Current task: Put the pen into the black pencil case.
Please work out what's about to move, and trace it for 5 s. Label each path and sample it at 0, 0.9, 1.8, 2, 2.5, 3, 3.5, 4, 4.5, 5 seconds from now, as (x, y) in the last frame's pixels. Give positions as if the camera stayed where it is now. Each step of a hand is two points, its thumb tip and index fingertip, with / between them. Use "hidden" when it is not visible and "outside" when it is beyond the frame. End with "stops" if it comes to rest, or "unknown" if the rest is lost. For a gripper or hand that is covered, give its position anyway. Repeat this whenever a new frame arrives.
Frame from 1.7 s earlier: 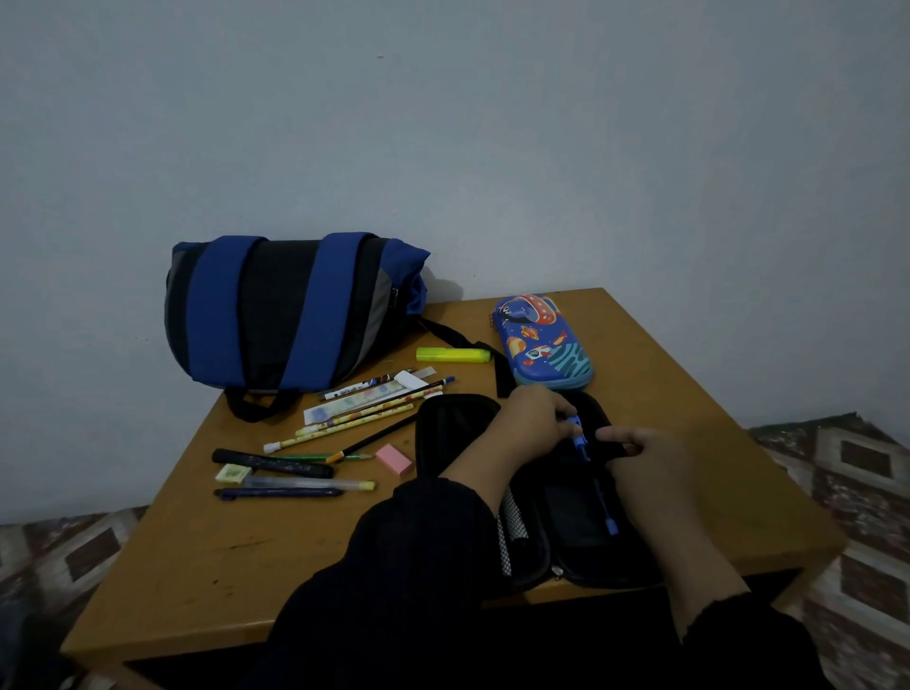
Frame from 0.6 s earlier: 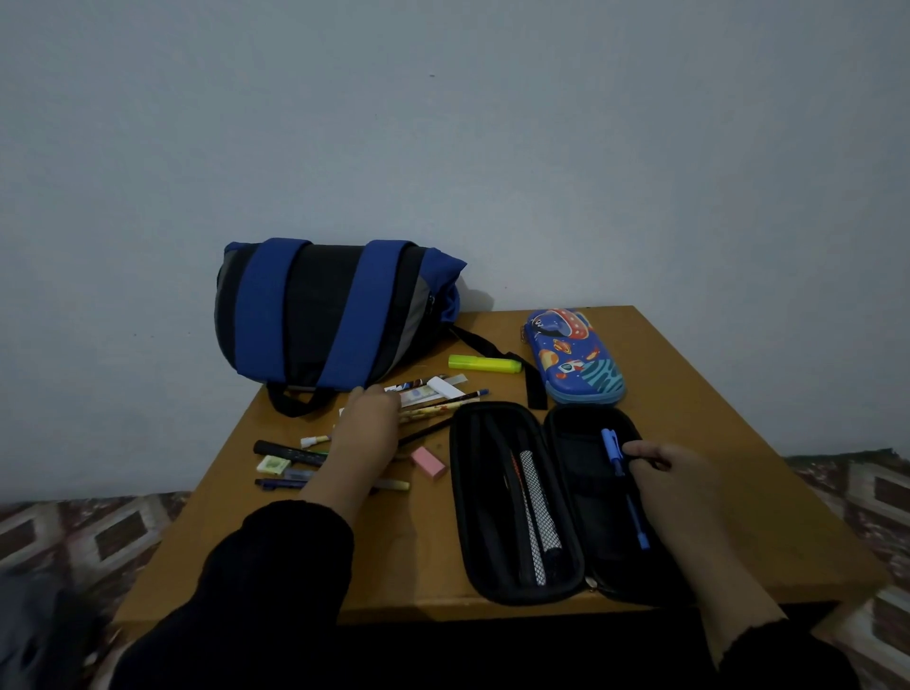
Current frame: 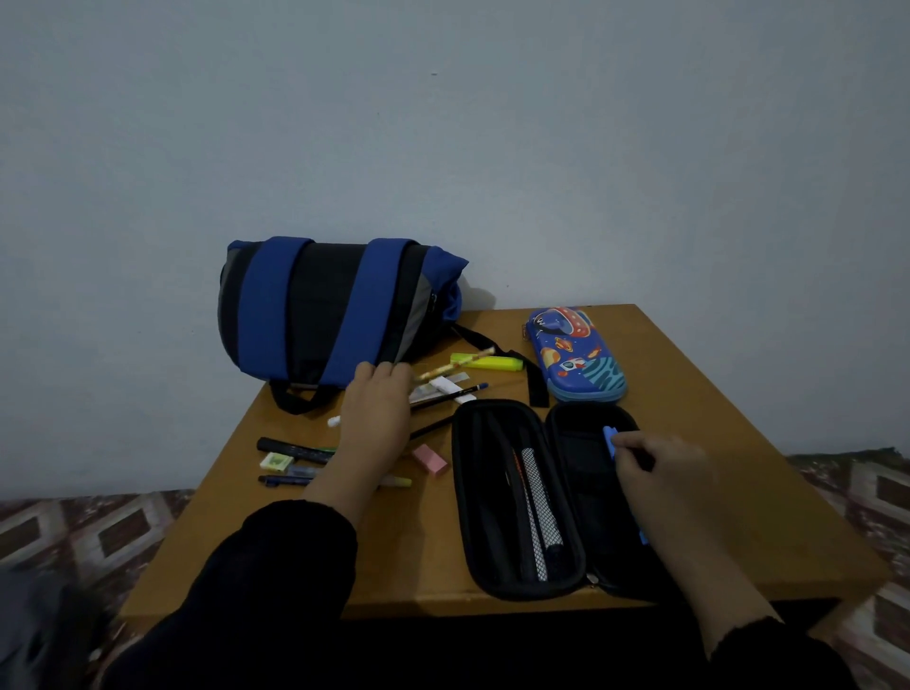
pair of yellow patterned pencils: (422, 378) (481, 461) (504, 503) (501, 512) (504, 510) (510, 503) stops
black pencil with orange cap: (427, 428) (427, 428) (427, 428) (427, 428) (427, 428) (427, 428) (427, 428) (418, 432) (436, 428) (499, 504)
left hand: (397, 384)/(409, 367) (490, 452)/(482, 459) (512, 484)/(495, 441) (500, 485)/(488, 452) (499, 458)/(494, 437) (520, 522)/(522, 500) (518, 527)/(508, 531) (402, 438)/(401, 423) (443, 441)/(440, 418) (502, 480)/(498, 471)
right hand: (624, 449)/(610, 440) (501, 490)/(530, 492) (530, 475)/(539, 494) stops

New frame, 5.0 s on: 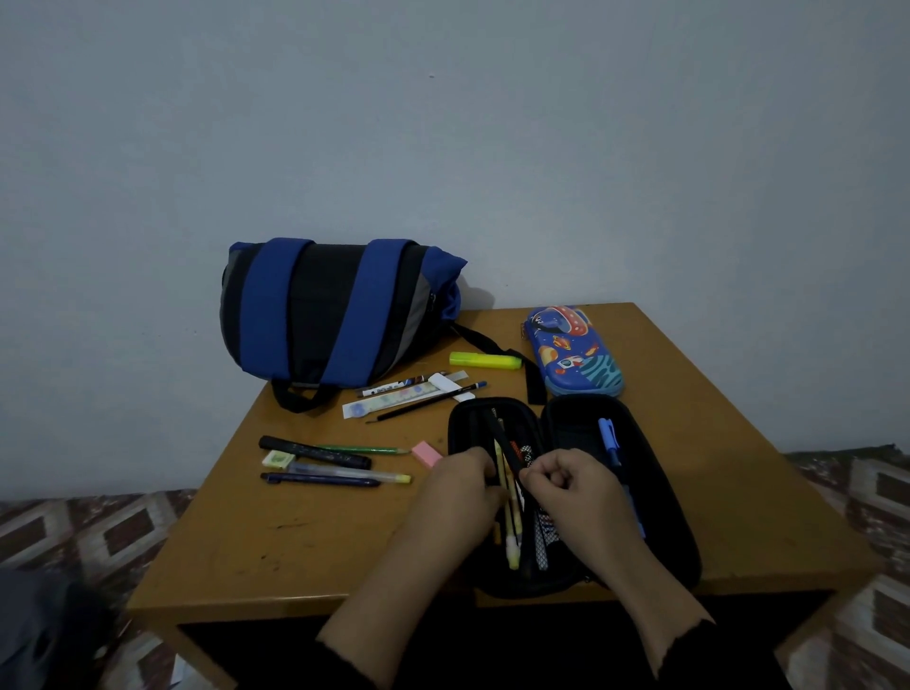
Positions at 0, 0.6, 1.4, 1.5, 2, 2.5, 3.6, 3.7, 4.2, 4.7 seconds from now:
clear pen with yellow end: (350, 472) (350, 472) (388, 472) (401, 472) (407, 454) (407, 454) (435, 416) (466, 396) (567, 414) (576, 421)
dark blue pen: (320, 479) (320, 479) (293, 468) (315, 459) (400, 450) stops
thick black marker: (316, 452) (316, 452) (333, 446) (359, 440) (395, 432) stops
green pencil: (358, 450) (358, 450) (380, 446) (362, 434) (388, 430) stops
left hand: (500, 475)/(496, 466) (498, 489)/(503, 482) (368, 447)/(370, 429) (385, 444)/(391, 427) (338, 440)/(345, 425) (322, 454)/(332, 428) (406, 330)/(407, 334) (425, 318)/(427, 323) (528, 356)/(528, 361) (550, 364)/(547, 366)
right hand: (524, 469)/(534, 490) (525, 471)/(532, 489) (524, 471)/(533, 491) (523, 471)/(534, 491) (522, 469)/(534, 489) (522, 470)/(533, 491) (642, 472)/(634, 444) (641, 473)/(633, 442) (643, 473)/(623, 454) (642, 470)/(624, 456)

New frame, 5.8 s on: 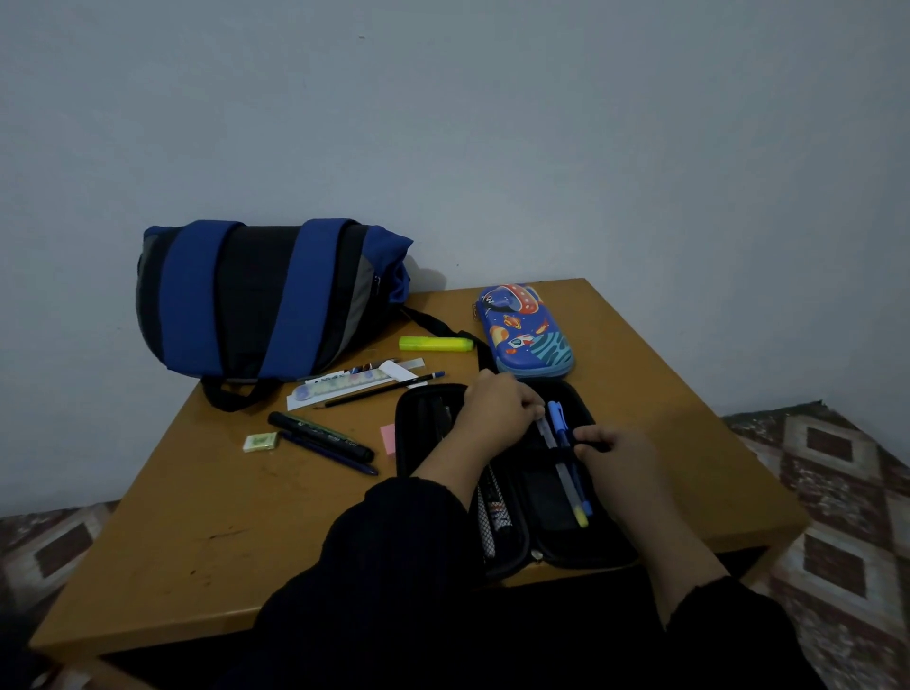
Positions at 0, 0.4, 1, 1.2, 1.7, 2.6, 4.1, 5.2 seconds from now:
clear pen with yellow end: (562, 469) (540, 423) stops
white patterned pen: (350, 371) (350, 371) (350, 371) (346, 372) (345, 344) (509, 391) (546, 463) (540, 452)
left hand: (537, 397)/(540, 397) (531, 386)/(532, 380) (312, 379)/(321, 362) (301, 387)/(313, 375) (322, 348)/(323, 342) (495, 339)/(479, 337) (538, 417)/(522, 399) (306, 394)/(287, 414)
right hand: (581, 440)/(572, 426) (582, 438)/(570, 425) (552, 431)/(541, 425) (553, 431)/(542, 424) (575, 429)/(554, 418) (573, 439)/(557, 428) (576, 446)/(559, 430) (546, 441)/(532, 435)

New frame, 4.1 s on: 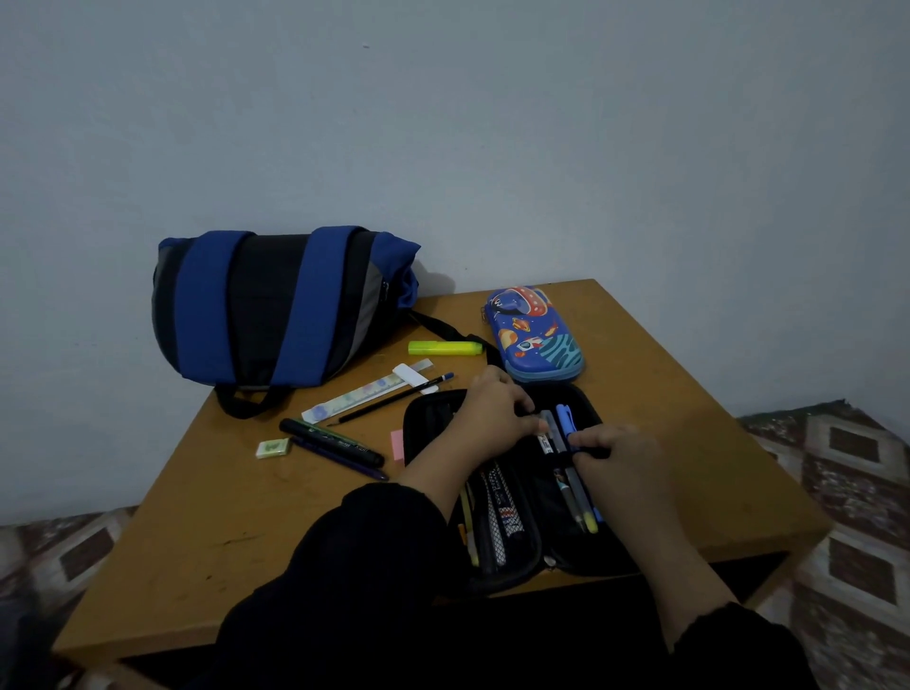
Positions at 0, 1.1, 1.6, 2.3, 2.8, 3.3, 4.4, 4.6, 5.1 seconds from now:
dark blue pen: (340, 458) (340, 458) (339, 461) (338, 490) (337, 500) (356, 444) (511, 400) (513, 404) (536, 437)
left hand: (548, 420)/(531, 402) (317, 400)/(299, 420) (319, 409)/(307, 438) (328, 443)/(315, 436) (332, 437)/(318, 432) (351, 403)/(347, 400) (498, 368)/(492, 353) (498, 373)/(501, 370) (528, 403)/(518, 388)
right hand: (586, 450)/(569, 433) (556, 445)/(541, 439) (555, 444)/(541, 440) (564, 443)/(547, 438) (566, 440)/(553, 429) stops

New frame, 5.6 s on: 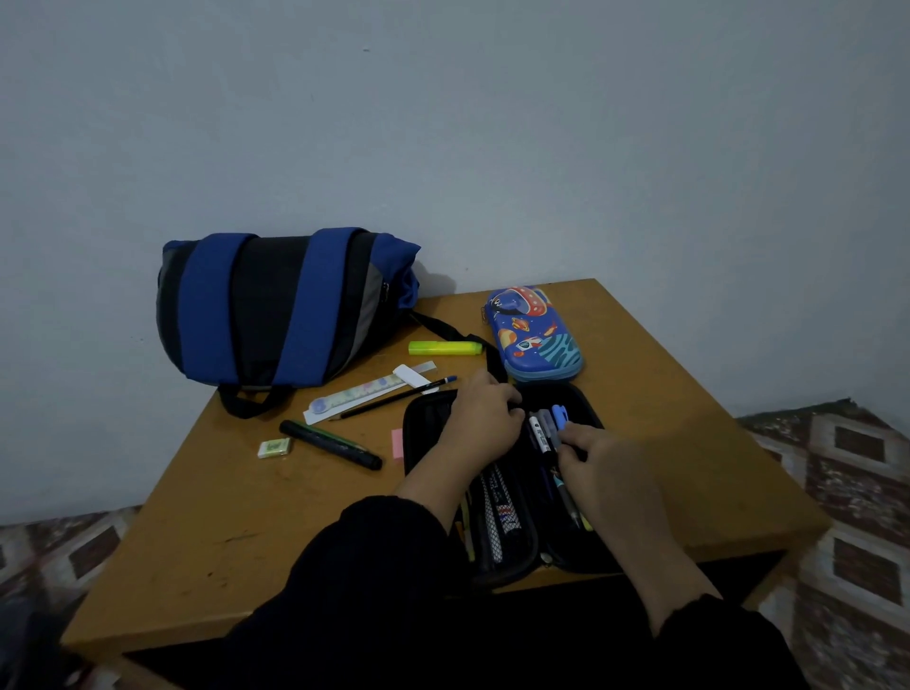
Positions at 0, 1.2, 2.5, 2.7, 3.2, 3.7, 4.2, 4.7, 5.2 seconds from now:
dark blue pen: (536, 447) (537, 460) (539, 467) (539, 467) (539, 467) (539, 467) hidden hidden hidden
thick black marker: (331, 444) (331, 444) (347, 433) (336, 438) (326, 441) (295, 391) (345, 396) (472, 384) (503, 393)
green pencil: (334, 437) (334, 437) (357, 432) (301, 452) stops
left hand: (521, 403)/(516, 389) (515, 401)/(518, 394) (341, 407)/(333, 394) (337, 407)/(337, 396) (318, 431)/(337, 398) (330, 395)/(343, 387) (375, 403)/(316, 356) (496, 394)/(437, 325) (516, 402)/(486, 331)
right hand: (565, 438)/(557, 430) (562, 439)/(558, 426) (561, 441)/(555, 423) (561, 441)/(555, 423) (562, 443)/(555, 423) (548, 446)/(538, 425) (534, 452)/(524, 445) (536, 454)/(533, 447) (535, 457)/(533, 447)

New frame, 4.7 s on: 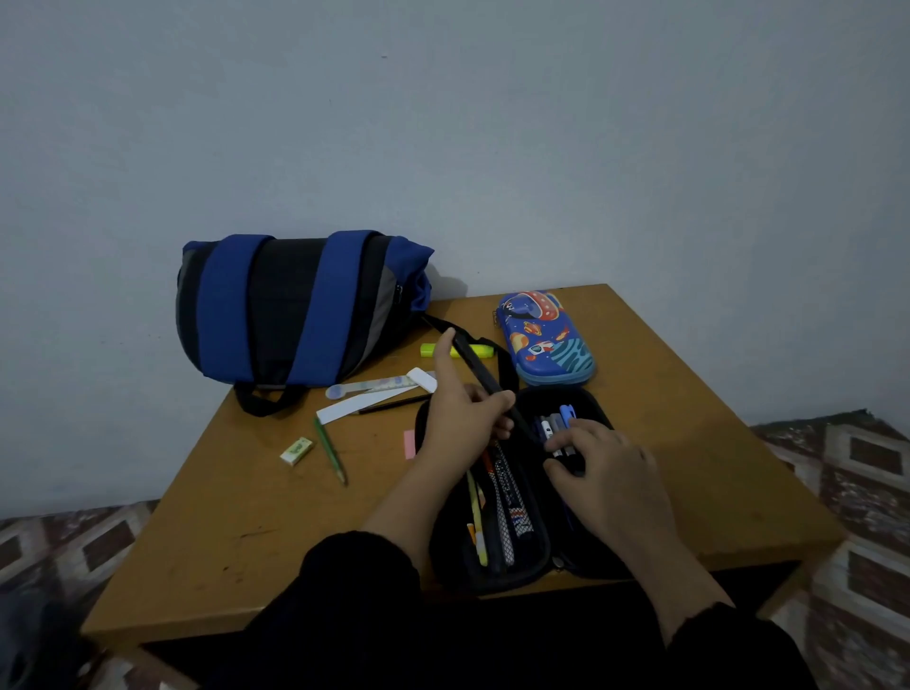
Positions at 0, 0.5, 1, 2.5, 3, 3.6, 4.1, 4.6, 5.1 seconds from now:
thick black marker: (491, 386) (519, 396) (515, 397) (457, 488) (461, 510) (461, 510) (461, 510) hidden hidden
white pen with orange cap: (488, 462) (488, 462) (488, 462) (488, 462) (478, 476) (470, 476) (466, 402) (518, 405) (535, 408)
left hand: (508, 397)/(451, 328) (528, 406)/(499, 334) (523, 398)/(484, 339) (472, 453)/(455, 434) (484, 463)/(485, 433) (474, 446)/(457, 434) (429, 351)/(423, 355) (506, 348)/(494, 347) (538, 379)/(524, 353)
right hand: (548, 458)/(545, 450) (547, 460)/(545, 451) (546, 459)/(542, 441) (496, 457)/(521, 493) (495, 457)/(516, 493) (495, 457)/(517, 490) (566, 452)/(557, 451) (565, 456)/(561, 450) (557, 457)/(555, 446)

